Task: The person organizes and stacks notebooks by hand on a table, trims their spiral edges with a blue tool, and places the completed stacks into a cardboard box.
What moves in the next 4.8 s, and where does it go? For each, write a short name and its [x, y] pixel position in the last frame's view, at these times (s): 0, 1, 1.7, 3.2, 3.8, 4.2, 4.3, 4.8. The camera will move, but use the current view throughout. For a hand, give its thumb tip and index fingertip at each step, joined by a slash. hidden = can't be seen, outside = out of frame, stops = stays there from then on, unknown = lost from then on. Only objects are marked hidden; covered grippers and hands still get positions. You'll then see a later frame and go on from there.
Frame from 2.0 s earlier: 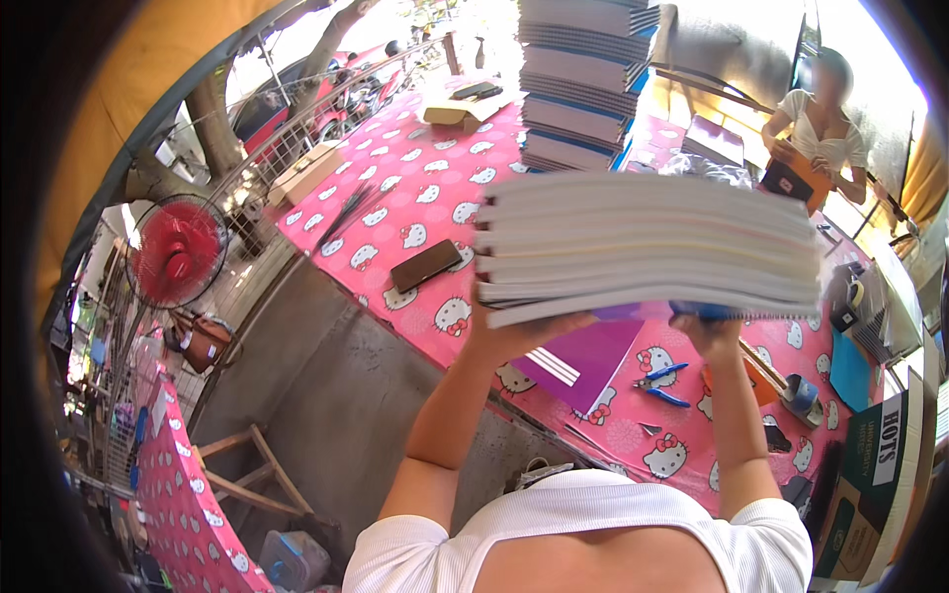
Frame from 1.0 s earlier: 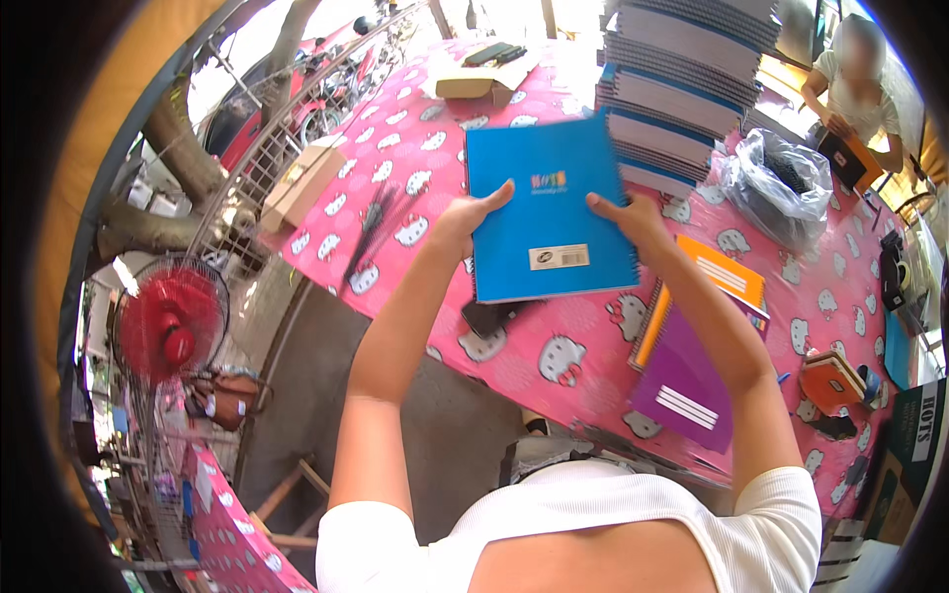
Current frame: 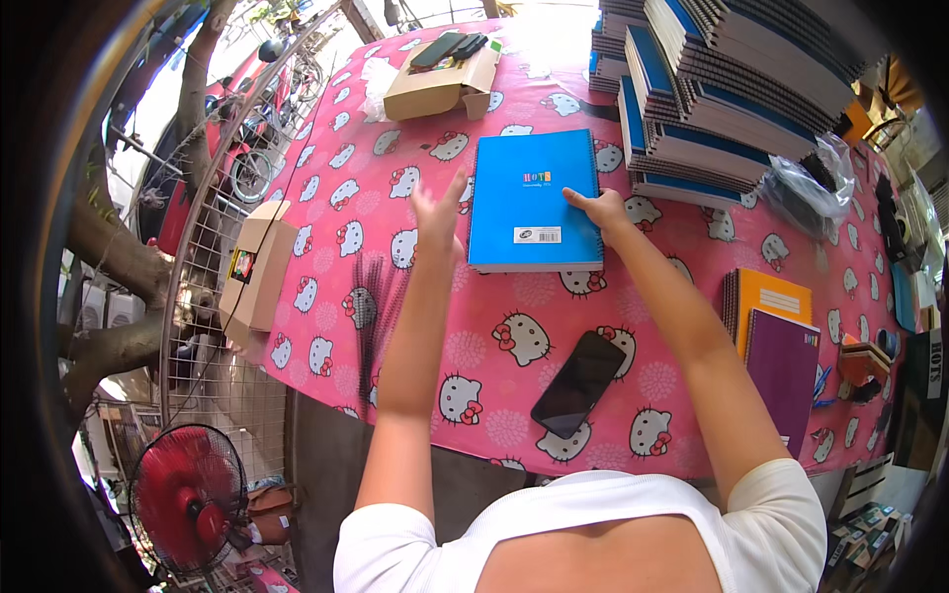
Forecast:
stack of spiral notebooks with blue cover: [535, 200] [532, 140] [551, 162] stops
stack of purple, orange and blue spiral notebooks: [774, 356] [774, 356] [757, 367] [743, 438] [752, 387] [749, 397] [755, 402] [759, 408]
left hand: [463, 184]/[422, 190] [522, 173]/[508, 177] [696, 334]/[661, 314] [687, 446]/[697, 400] [721, 437]/[696, 343] [716, 433]/[695, 369] [730, 441]/[709, 366] [724, 473]/[701, 334]
right hand: [559, 191]/[577, 203] [562, 125]/[584, 142] [796, 385]/[807, 380] [795, 413]/[767, 419] [769, 409]/[782, 364] [765, 423]/[779, 384] [759, 428]/[775, 391] [755, 426]/[771, 385]

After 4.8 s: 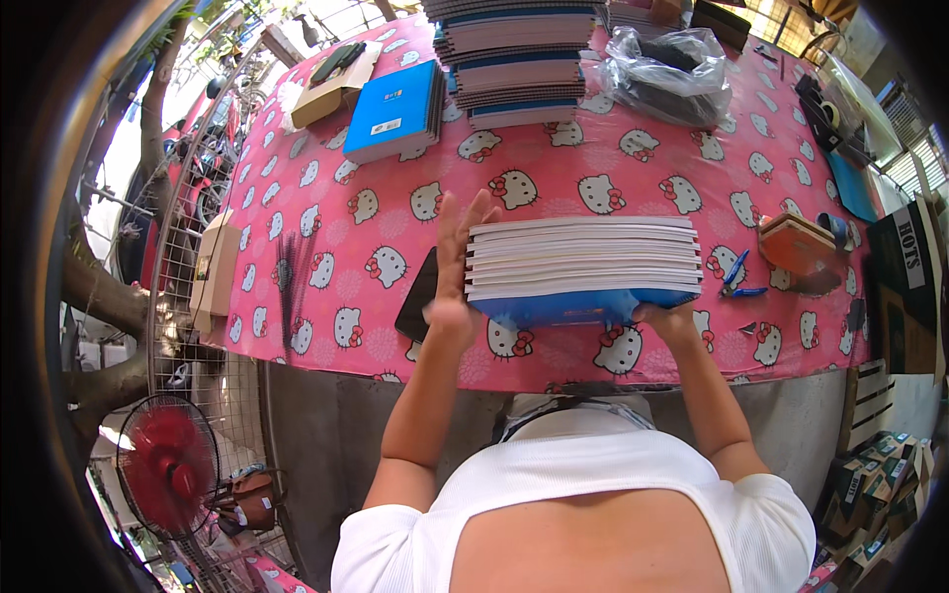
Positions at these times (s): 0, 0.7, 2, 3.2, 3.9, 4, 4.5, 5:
stack of purple, orange and blue spiral notebooks: [583, 271] [495, 196] [379, 98] [393, 104] stops
blue cutting pliers: [735, 280] [735, 280] [735, 280] [734, 278] [821, 325] stops
left hand: [468, 305]/[456, 195] [426, 280]/[366, 228] [338, 102]/[354, 107] [539, 219]/[540, 214] [794, 256]/[785, 232] [801, 241]/[793, 211] [856, 178]/[843, 153] unknown
right hand: [626, 312]/[640, 266] [566, 239]/[605, 131] [408, 80]/[438, 78] [731, 313]/[735, 292] [802, 350]/[816, 334] [800, 370]/[812, 354] unknown

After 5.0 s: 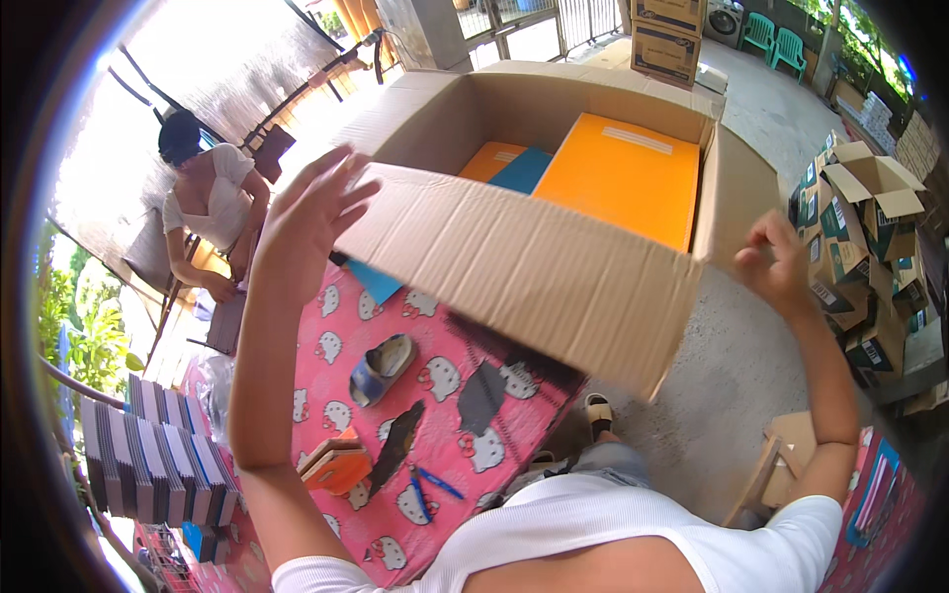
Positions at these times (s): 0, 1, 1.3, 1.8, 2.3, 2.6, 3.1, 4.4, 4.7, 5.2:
stack of unbound notebooks with orange and blue covers: [623, 181] [622, 191] [619, 197] [620, 189] [616, 191] [613, 187] [580, 116] [210, 502] [248, 394] [311, 390]
large HOTS cardboard box: [534, 215] [555, 234] [553, 233] [552, 233] [553, 241] [551, 241] [546, 275] [520, 215] stops
left hand: [338, 164]/[348, 150] [600, 176]/[572, 187] [593, 172]/[563, 189] [596, 165]/[588, 179] [587, 161]/[585, 176] [588, 145]/[591, 155] [536, 2]/[525, 8] [187, 478]/[175, 454] [214, 429]/[231, 413] [287, 410]/[302, 412]
right hand: [734, 252]/[747, 246] [707, 305]/[687, 248] [707, 305]/[685, 247] [708, 305]/[687, 246] [706, 307]/[685, 247] [706, 301]/[685, 244] [729, 274]/[716, 219] [227, 443]/[230, 454] [255, 348]/[261, 356] [304, 345]/[324, 322]

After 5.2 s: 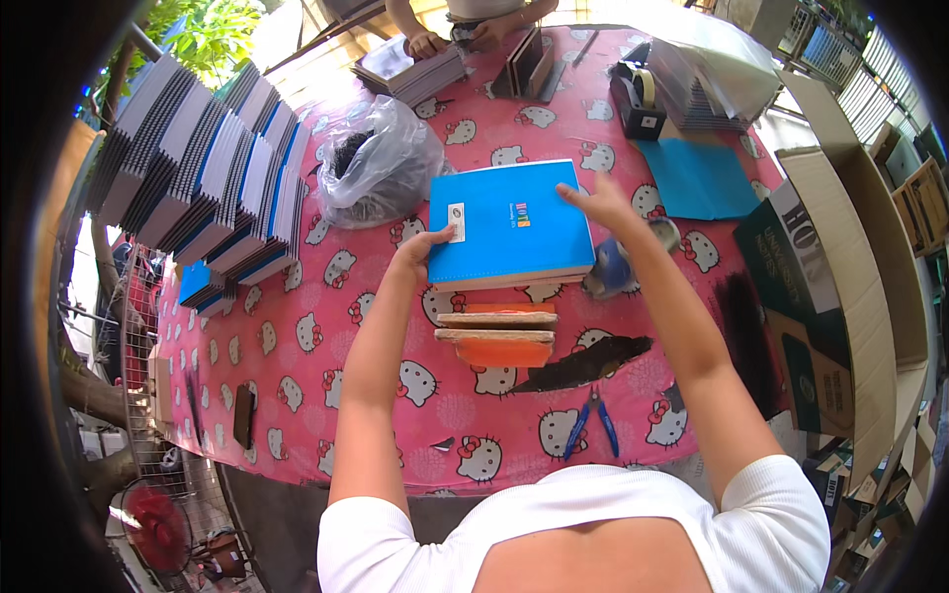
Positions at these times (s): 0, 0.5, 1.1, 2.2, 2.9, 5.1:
stack of unbound notebooks with blue cover: [898, 377] [898, 377] [879, 338] [856, 325] [849, 320] hidden
large HOTS cardboard box: [830, 274] [830, 274] [836, 309] [850, 298] [852, 297] [837, 292]
left hand: [451, 223]/[456, 234] [512, 141]/[474, 129] [879, 264]/[857, 240] [852, 291]/[831, 274] [853, 286]/[829, 277] unknown
right hand: [561, 182]/[586, 175] [879, 488]/[893, 463] [863, 422]/[881, 401] stops

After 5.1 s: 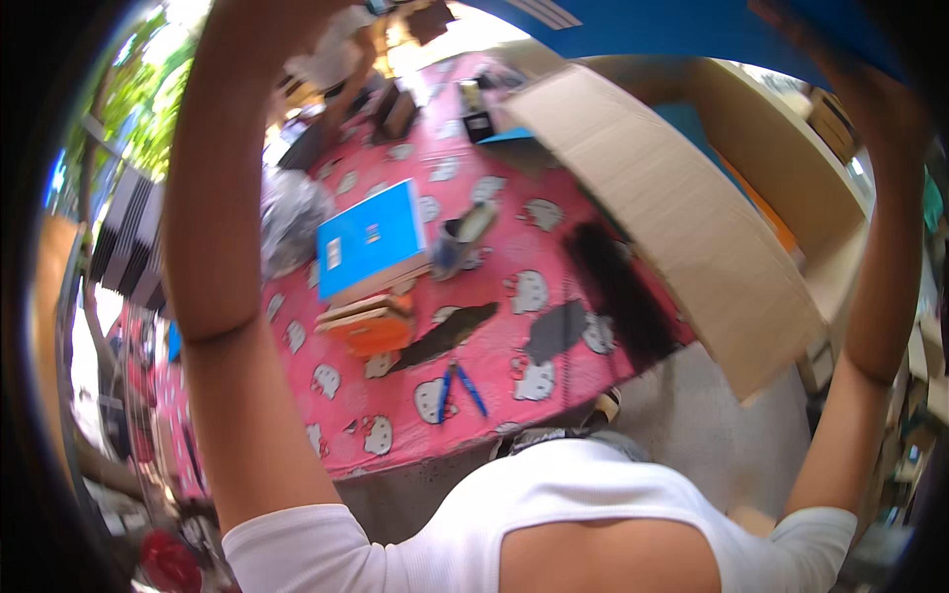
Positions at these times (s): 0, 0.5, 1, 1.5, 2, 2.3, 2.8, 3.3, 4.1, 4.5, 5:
stack of unbound notebooks with blue cover: [667, 22] [307, 145] [373, 239] [366, 229] [354, 231] stops
blue plastic sheet: [507, 138] [507, 138] [507, 138] [507, 138] [515, 166] [500, 140] [465, 81] [802, 121] outside outside outside
blue plastic sheet: [690, 133] hidden hidden hidden [682, 137] [687, 161] [732, 124] [653, 357] outside outside outside
right hand: [750, 36]/outside [318, 134]/[340, 116] [363, 144]/[395, 114] [748, 188]/[770, 180] [711, 228]/[721, 193] [718, 194]/[742, 172] [787, 121]/[785, 96] [862, 341]/[885, 288] outside outside outside

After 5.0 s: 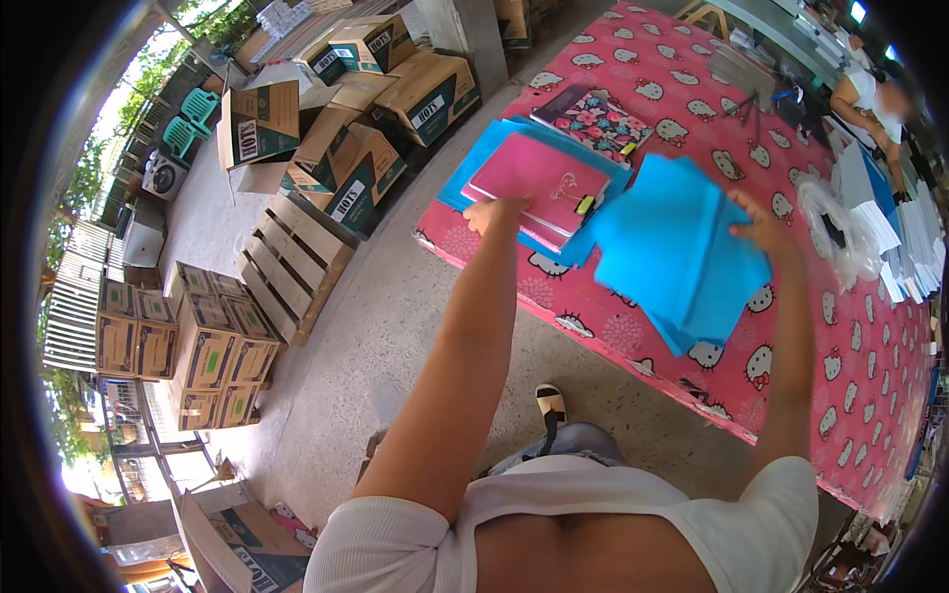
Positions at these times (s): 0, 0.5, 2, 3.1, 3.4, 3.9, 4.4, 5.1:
blue plastic sheet: [679, 252] [811, 70] [577, 230] hidden hidden hidden hidden hidden
blue plastic sheet: [682, 255] [811, 73] [580, 229] hidden hidden hidden hidden hidden
pink notebooks: [537, 188] [493, 215] [511, 194] hidden hidden hidden hidden hidden
left hand: [522, 197]/[472, 216] [472, 225]/[436, 227] [499, 198]/[491, 195] outside outside outside outside outside
right hand: [730, 234]/[722, 202] [745, 70]/[737, 48] [566, 144]/[574, 146] outside outside outside outside outside

